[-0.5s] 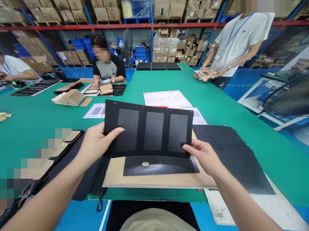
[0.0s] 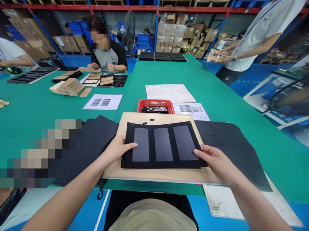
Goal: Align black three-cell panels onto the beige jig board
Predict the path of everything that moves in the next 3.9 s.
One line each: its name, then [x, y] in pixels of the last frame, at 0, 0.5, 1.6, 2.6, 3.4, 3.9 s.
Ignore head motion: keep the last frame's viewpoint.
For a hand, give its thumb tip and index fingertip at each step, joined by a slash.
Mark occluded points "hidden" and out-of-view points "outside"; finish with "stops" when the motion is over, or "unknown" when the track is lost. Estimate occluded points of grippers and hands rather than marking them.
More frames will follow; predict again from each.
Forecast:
black three-cell panel: [163, 145] [163, 147] [162, 146] [162, 148] [162, 149] [159, 150]
right hand: [194, 149]/[189, 151] [191, 151]/[194, 157] [196, 150]/[203, 157] [193, 152]/[198, 159] unknown

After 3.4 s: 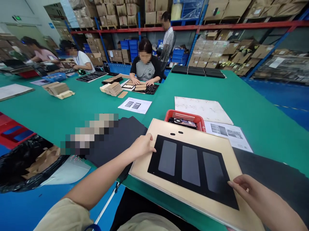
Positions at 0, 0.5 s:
left hand: [155, 150]/[153, 141] [153, 139]/[154, 142]

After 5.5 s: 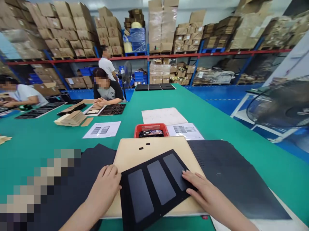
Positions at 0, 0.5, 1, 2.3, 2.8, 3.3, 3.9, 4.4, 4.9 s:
black backing sheet with oval hole: hidden hidden [155, 180] [155, 177] [140, 170] [151, 180] [163, 185] [164, 191] [163, 191]
small black oval patch: [148, 144] [148, 144] [148, 144] [147, 146] hidden hidden [153, 165] [148, 172] [147, 172]
left hand: [119, 181]/[120, 180] [142, 220]/[149, 199] [120, 163]/[118, 143] [152, 196]/[139, 165] [145, 181]/[139, 163] [147, 171]/[151, 178] [135, 182]/[146, 173] [136, 185]/[147, 179] [135, 185]/[147, 178]
right hand: [186, 188]/[180, 176] [189, 208]/[182, 176] [192, 159]/[194, 160] [150, 144]/[150, 148] unknown

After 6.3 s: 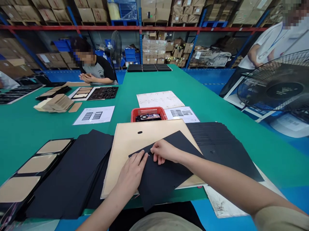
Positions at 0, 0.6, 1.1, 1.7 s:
black backing sheet with oval hole: [165, 170] [166, 170] [165, 169] [165, 155]
left hand: [136, 165]/[147, 154] [137, 165]/[149, 152] [136, 166]/[148, 154] [149, 182]/[146, 149]
right hand: [152, 151]/[152, 155] [161, 151]/[158, 152] [160, 158]/[151, 151] [162, 215]/[159, 177]

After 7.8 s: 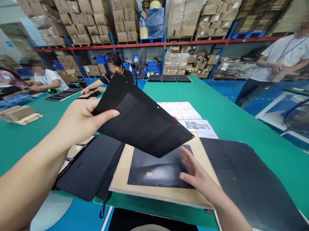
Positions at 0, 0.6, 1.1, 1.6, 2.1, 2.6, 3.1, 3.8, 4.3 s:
black three-cell panel: [138, 119] [167, 159] [166, 161] [167, 162] [168, 162] [168, 162] [166, 164] [166, 165] [163, 167]
left hand: [118, 110]/[110, 113] [144, 156]/[142, 152] [145, 161]/[143, 159] [146, 160]/[143, 158] [146, 160]/[142, 159] [146, 159]/[138, 161] [138, 161]/[136, 156] [131, 153]/[133, 145] [131, 149]/[132, 152]
right hand: [182, 169]/[180, 151] [197, 165]/[193, 165] [195, 167]/[194, 170] [194, 167]/[201, 175] [196, 166]/[209, 175] [201, 168]/[204, 174] [198, 169]/[203, 176] [195, 166]/[200, 168] [158, 158]/[159, 159]

